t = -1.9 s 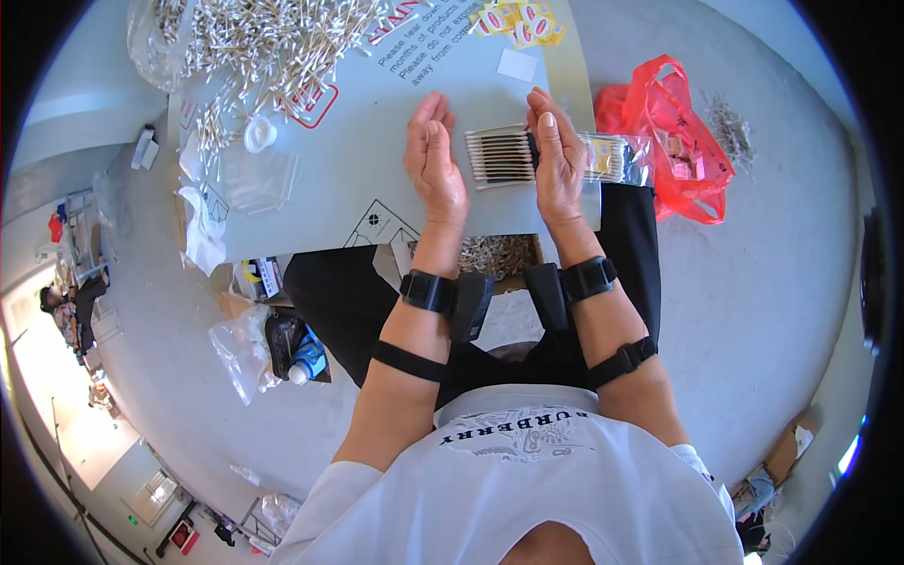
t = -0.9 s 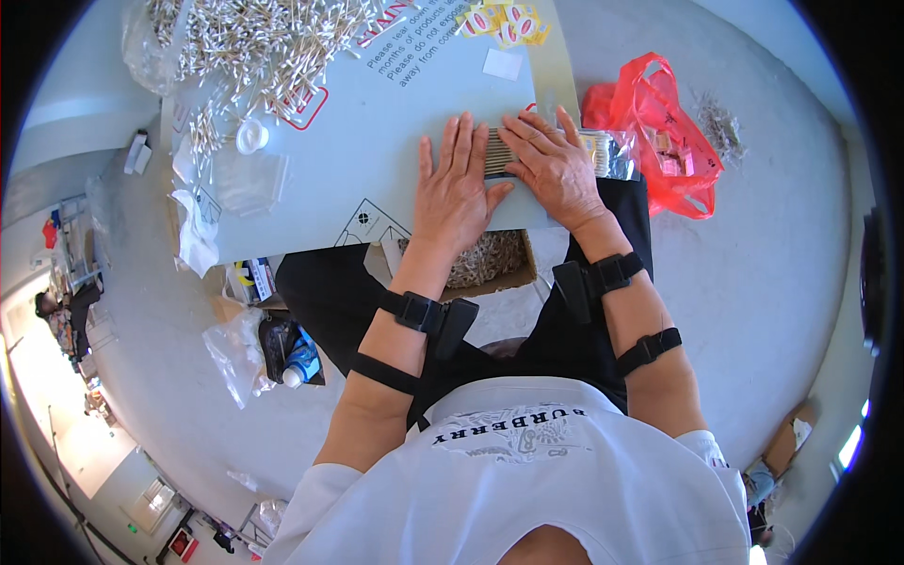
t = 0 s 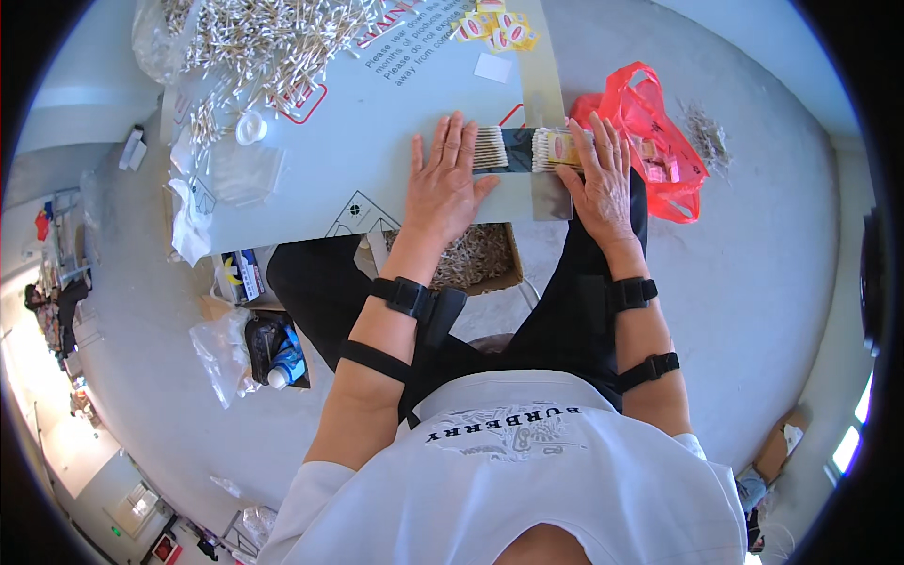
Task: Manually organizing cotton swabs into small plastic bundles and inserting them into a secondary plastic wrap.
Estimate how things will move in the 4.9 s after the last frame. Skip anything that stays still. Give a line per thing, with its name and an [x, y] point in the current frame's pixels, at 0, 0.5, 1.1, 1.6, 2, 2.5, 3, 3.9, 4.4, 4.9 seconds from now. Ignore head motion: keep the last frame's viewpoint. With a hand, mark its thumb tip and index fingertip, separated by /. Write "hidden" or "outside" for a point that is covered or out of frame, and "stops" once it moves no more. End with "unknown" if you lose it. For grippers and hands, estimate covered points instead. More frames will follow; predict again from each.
clear plastic swab bag with yellow label: [564, 150] [563, 150] [559, 150] [561, 151] [561, 152] [562, 152] [566, 151] [581, 149] [589, 152] [589, 153]
aligned bunch of cotton swabs: [484, 147] [495, 145] [534, 149] [520, 149] [525, 148] [544, 148] hidden hidden hidden hidden
left hand: [492, 177]/[471, 122] [508, 174]/[477, 120] [543, 181]/[521, 125] [502, 133]/[480, 101] [506, 132]/[488, 100] [533, 129]/[519, 100] [537, 143]/[516, 111] [550, 148]/[526, 112] [528, 137]/[522, 124] [525, 132]/[530, 134]
right hand: [554, 166]/[569, 121] [556, 175]/[572, 127] [558, 173]/[565, 130] [590, 135]/[578, 138] [593, 134]/[567, 133] [590, 135]/[562, 139] [556, 161]/[562, 153] [551, 155]/[557, 145] [548, 157]/[560, 144] [561, 151]/[563, 144]

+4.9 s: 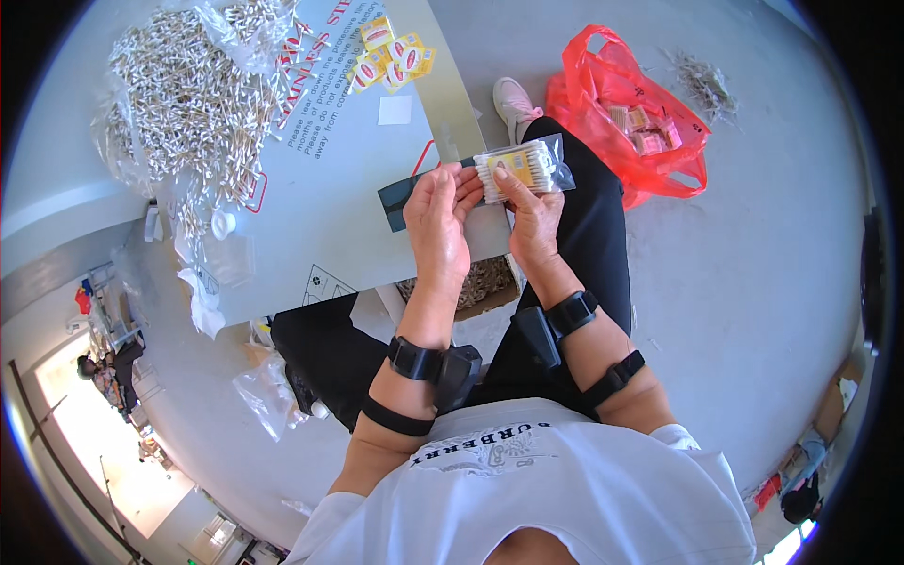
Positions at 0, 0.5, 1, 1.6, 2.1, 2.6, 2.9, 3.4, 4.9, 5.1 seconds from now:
clear plastic swab bag with yellow label: [520, 169] [526, 164] [523, 166] [526, 163] [532, 160] [527, 163] [526, 163] [528, 159] [466, 225] [448, 229]
left hand: [442, 169]/[458, 165] [441, 156]/[465, 153] [447, 180]/[462, 177] [433, 166]/[456, 160] [530, 203]/[497, 148] [526, 210]/[495, 148] [465, 210]/[453, 177] [455, 193]/[461, 173] [449, 243]/[447, 240] [426, 240]/[423, 238]
right hand: [494, 173]/[501, 160] [489, 178]/[501, 157] [558, 142]/[551, 119] [516, 157]/[526, 129] [555, 147]/[526, 128] [577, 144]/[526, 126] [536, 146]/[532, 122] [517, 155]/[526, 128] [478, 199]/[463, 209] [485, 232]/[478, 223]

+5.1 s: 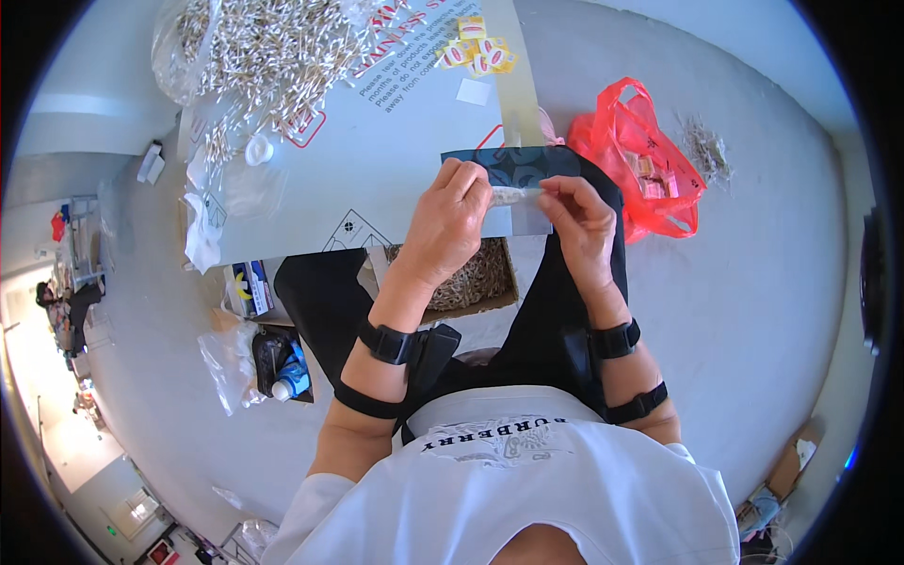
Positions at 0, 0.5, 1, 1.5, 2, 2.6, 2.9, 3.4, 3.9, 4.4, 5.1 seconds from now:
clear plastic swab bag with yellow label: [506, 196] [496, 195] [492, 202] stops
left hand: [485, 201]/[486, 195] [485, 201]/[487, 196] [477, 206]/[479, 205] [470, 209]/[467, 203] [468, 217]/[467, 210] [470, 212]/[464, 208] [473, 210]/[464, 206] [474, 203]/[471, 208] [473, 206]/[466, 202] [480, 210]/[477, 204] [477, 213]/[480, 209]
right hand: [533, 208]/[530, 199] [510, 203]/[515, 194] [504, 207]/[508, 201] [506, 211]/[512, 203] [512, 211]/[509, 204] [518, 207]/[516, 204] [509, 207]/[510, 198] [505, 204]/[512, 210] [508, 213]/[509, 199] [498, 212]/[498, 204] [504, 215]/[507, 207]

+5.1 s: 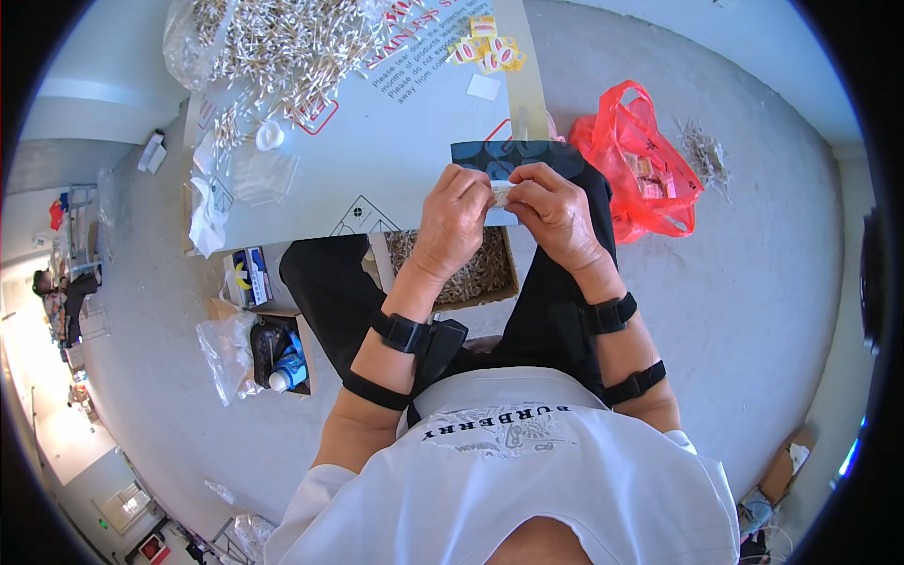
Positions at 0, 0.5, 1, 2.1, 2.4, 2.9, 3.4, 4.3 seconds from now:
left hand: [486, 201]/[490, 197] [482, 199]/[477, 198] [473, 205]/[485, 189] [496, 195]/[484, 171] [496, 193]/[490, 173] [485, 188]/[485, 184] [464, 190]/[468, 186] [486, 201]/[483, 192]
right hand: [513, 204]/[516, 197] [515, 209]/[506, 197] [517, 210]/[508, 193] [514, 203]/[500, 175] [510, 190]/[507, 169] [506, 186]/[512, 183] [509, 193]/[518, 188] [500, 196]/[503, 188]

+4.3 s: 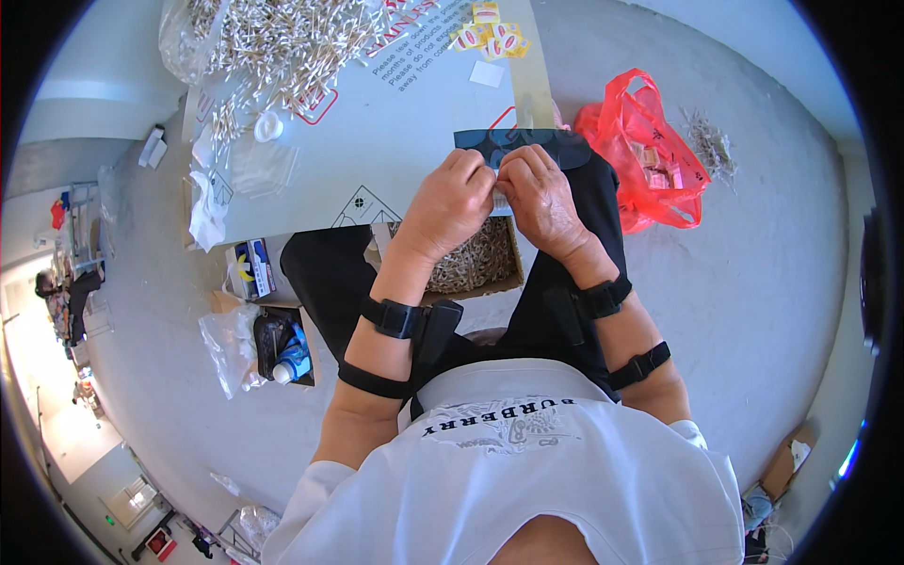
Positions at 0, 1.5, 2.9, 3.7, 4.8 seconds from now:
clear plastic swab bag with yellow label: [499, 198] [518, 228] [493, 173] [490, 184] [483, 231]
left hand: [488, 190]/[485, 182] [492, 205]/[488, 206] [486, 166]/[490, 156] [497, 186]/[496, 173] [494, 227]/[479, 204]
right hand: [503, 186]/[506, 177] [524, 201]/[532, 203] [504, 167]/[502, 166] [503, 184]/[503, 177] [494, 244]/[500, 220]

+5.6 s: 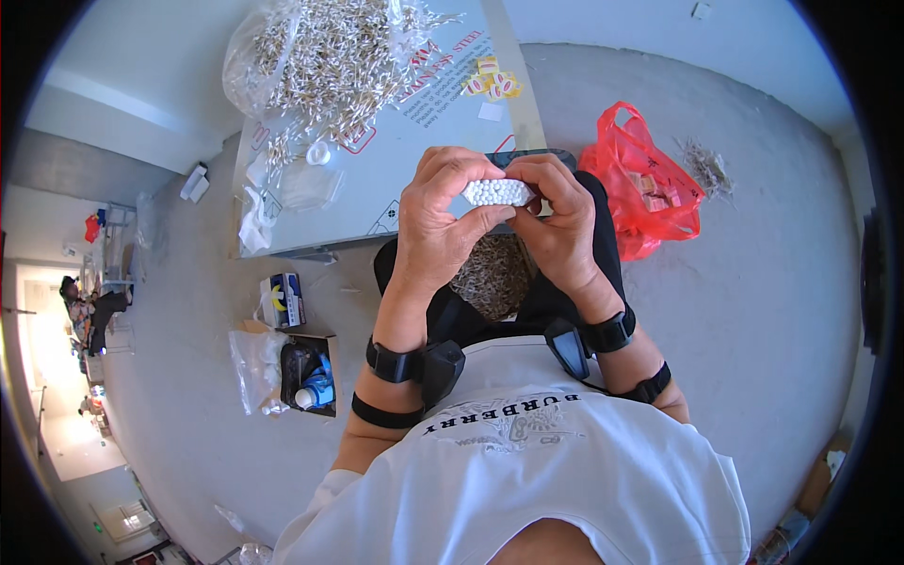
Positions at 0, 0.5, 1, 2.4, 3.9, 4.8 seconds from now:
left hand: [512, 212]/[499, 176] [509, 212]/[497, 185] [524, 219]/[515, 187] [513, 205]/[511, 180] [506, 192]/[504, 172] [508, 192]/[502, 174]
right hand: [509, 205]/[509, 177] [504, 206]/[506, 182] [504, 207]/[505, 181] [511, 195]/[517, 176] [510, 186]/[506, 171] [527, 180]/[509, 168]

